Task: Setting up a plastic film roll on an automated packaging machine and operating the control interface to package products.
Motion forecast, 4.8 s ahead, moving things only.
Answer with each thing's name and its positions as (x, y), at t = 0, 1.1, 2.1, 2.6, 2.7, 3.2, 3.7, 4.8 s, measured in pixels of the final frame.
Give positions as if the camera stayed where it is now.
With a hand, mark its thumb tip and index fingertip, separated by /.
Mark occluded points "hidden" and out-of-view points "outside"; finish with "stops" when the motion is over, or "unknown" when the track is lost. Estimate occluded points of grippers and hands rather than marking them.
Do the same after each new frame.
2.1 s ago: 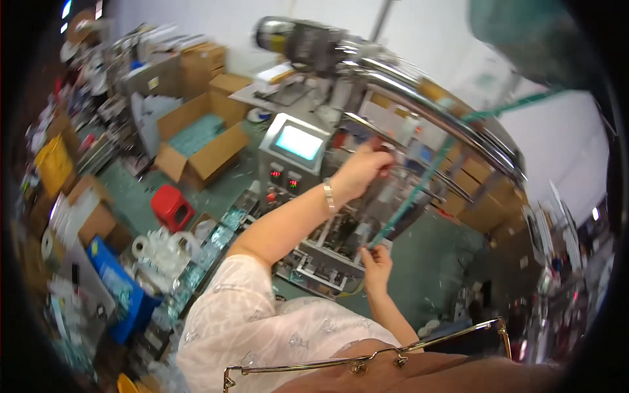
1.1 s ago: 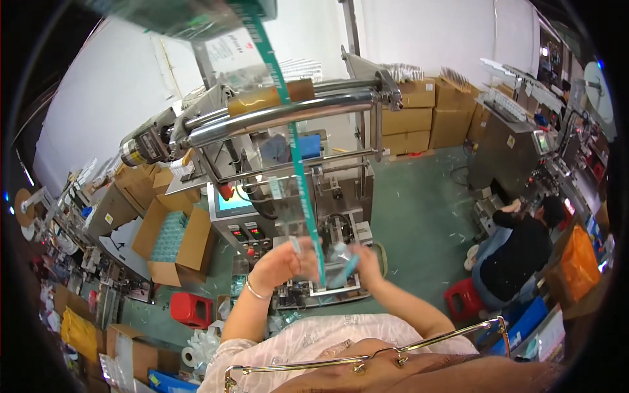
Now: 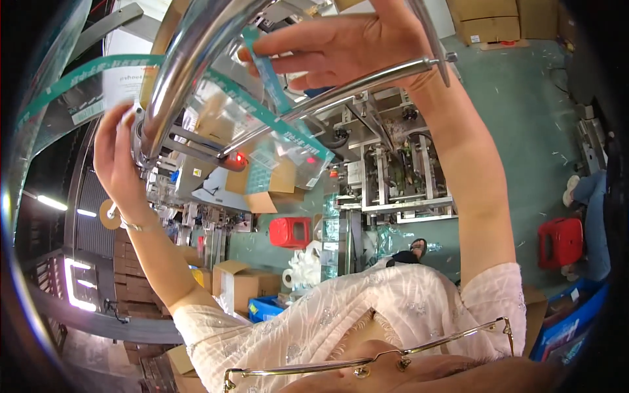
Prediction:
clear plastic film strip with teal edge: (265, 133) (274, 115) (274, 116) (285, 109) (290, 103) (315, 101) (311, 87) (457, 35)
left hand: (123, 127)/(124, 108) (195, 17)/(212, 4) (175, 19)/(195, 17) (193, 17)/(210, 2) (196, 7)/outside (270, 8)/outside outside (374, 45)/(367, 31)
right hand: outside/(266, 54) outside/(255, 27) outside/(233, 23) outside/(301, 12) outside/(317, 7) outside (313, 16)/(309, 8) (363, 32)/(369, 14)

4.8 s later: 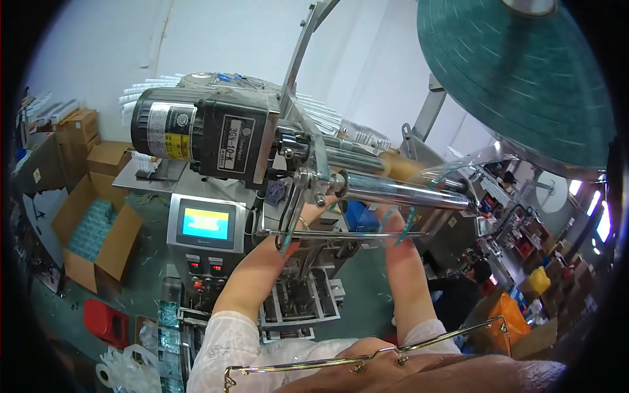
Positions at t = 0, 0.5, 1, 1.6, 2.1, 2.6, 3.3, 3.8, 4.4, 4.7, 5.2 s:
left hand: (340, 199)/(332, 185) (337, 206)/(326, 194) (332, 214)/(326, 209) (326, 218)/(320, 211) (325, 217)/(319, 212) (323, 217)/(322, 210) (319, 217)/(323, 212) (316, 215)/(314, 212) (324, 215)/(324, 209) (320, 216)/(321, 210) (320, 219)/(317, 214)
right hand: (353, 192)/(357, 182) (366, 196)/(370, 190) (377, 226)/(377, 214) (351, 239)/(343, 224) (353, 233)/(341, 221) (356, 233)/(339, 223) stops

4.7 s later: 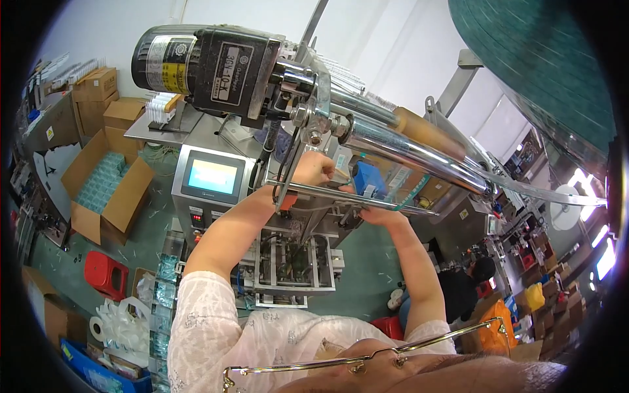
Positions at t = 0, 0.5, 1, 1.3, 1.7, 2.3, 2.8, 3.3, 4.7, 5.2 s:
clear plastic film strip with teal edge: (403, 185) (402, 184) (401, 183) (403, 183) (399, 182) (391, 180) (390, 181) (392, 191) (338, 159) (347, 161)
left hand: (328, 179)/(329, 173) (327, 182)/(325, 177) (337, 184)/(328, 172) (342, 179)/(330, 170) (337, 185)/(330, 173) (332, 184)/(332, 166) (337, 181)/(334, 166) (299, 245)/(301, 238) (293, 243)/(293, 239) (283, 268)/(289, 263)
right hand: (365, 207)/(344, 190) (365, 206)/(344, 192) (365, 206)/(346, 189) (361, 207)/(345, 190) (368, 219)/(367, 205) (316, 224)/(327, 200) (314, 227)/(328, 203) (314, 244)/(321, 218) (319, 238)/(315, 215) (316, 244)/(312, 217)

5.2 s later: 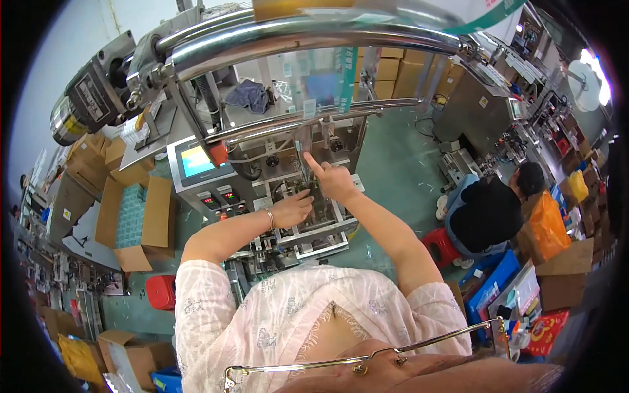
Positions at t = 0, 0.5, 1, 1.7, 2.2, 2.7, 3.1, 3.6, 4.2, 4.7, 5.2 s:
clear plastic film strip with teal edge: (322, 84) (315, 81) (312, 81) (311, 81) (313, 81) (316, 83) (326, 82) (320, 80) (353, 78) (347, 63) hidden
left hand: (303, 215)/(307, 207) (315, 176)/(322, 173) (317, 175)/(320, 175) (308, 178)/(311, 174) (307, 182)/(313, 179) (313, 185)/(323, 181) (307, 184)/(307, 180) (305, 204)/(304, 201) (292, 261)/(290, 254) (266, 272)/(259, 267) (238, 217)/(233, 217)
right hand: (325, 178)/(309, 154) (322, 165)/(309, 141) (320, 170)/(307, 142) (321, 168)/(306, 140) (320, 170)/(306, 141) (321, 176)/(307, 147) (326, 174)/(308, 152) (326, 182)/(309, 161) (331, 190)/(317, 169) (354, 200)/(347, 183) (339, 190)/(340, 173)

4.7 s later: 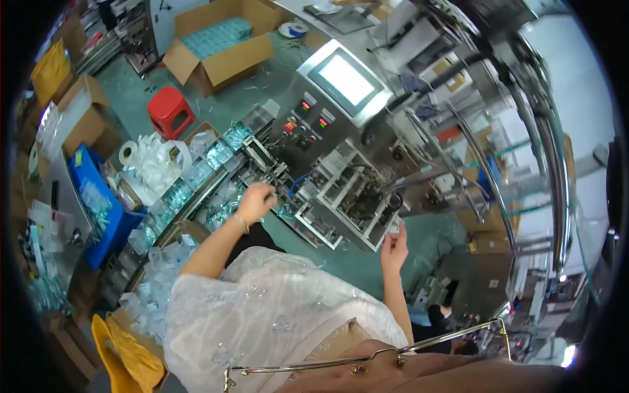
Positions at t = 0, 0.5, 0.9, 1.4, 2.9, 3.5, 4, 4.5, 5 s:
left hand: (277, 199)/(276, 189) (297, 137)/(292, 132) (305, 144)/(307, 145) (292, 130)/(286, 110) (296, 109)/(288, 85) (294, 109)/(291, 86) stops
right hand: (391, 237)/(402, 223) (397, 222)/(412, 214) (388, 242)/(405, 236) (394, 268)/(405, 264) (407, 172)/(433, 173) unknown

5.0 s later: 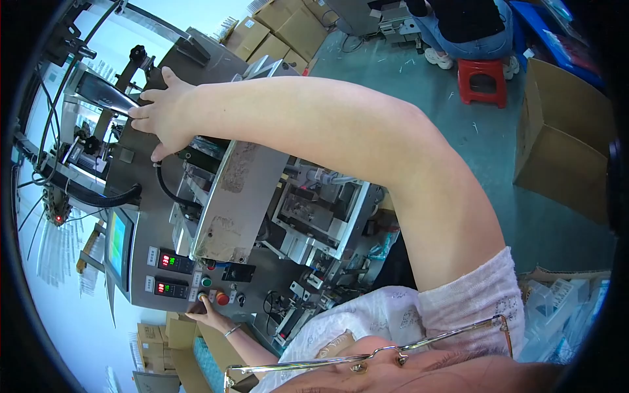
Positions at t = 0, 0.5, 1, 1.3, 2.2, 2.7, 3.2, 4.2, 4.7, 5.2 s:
small clear and teal plastic packet: hidden hidden hidden hidden hidden hidden (347, 268) (361, 268) stops
left hand: (204, 297)/(187, 303) (204, 297)/(188, 301) (203, 297)/(187, 302) (204, 295)/(191, 301) (210, 293)/(189, 309) (210, 293)/(189, 310) (210, 292)/(189, 308) (212, 288)/(190, 308) (193, 294)/(172, 298) (129, 265)/(118, 253)

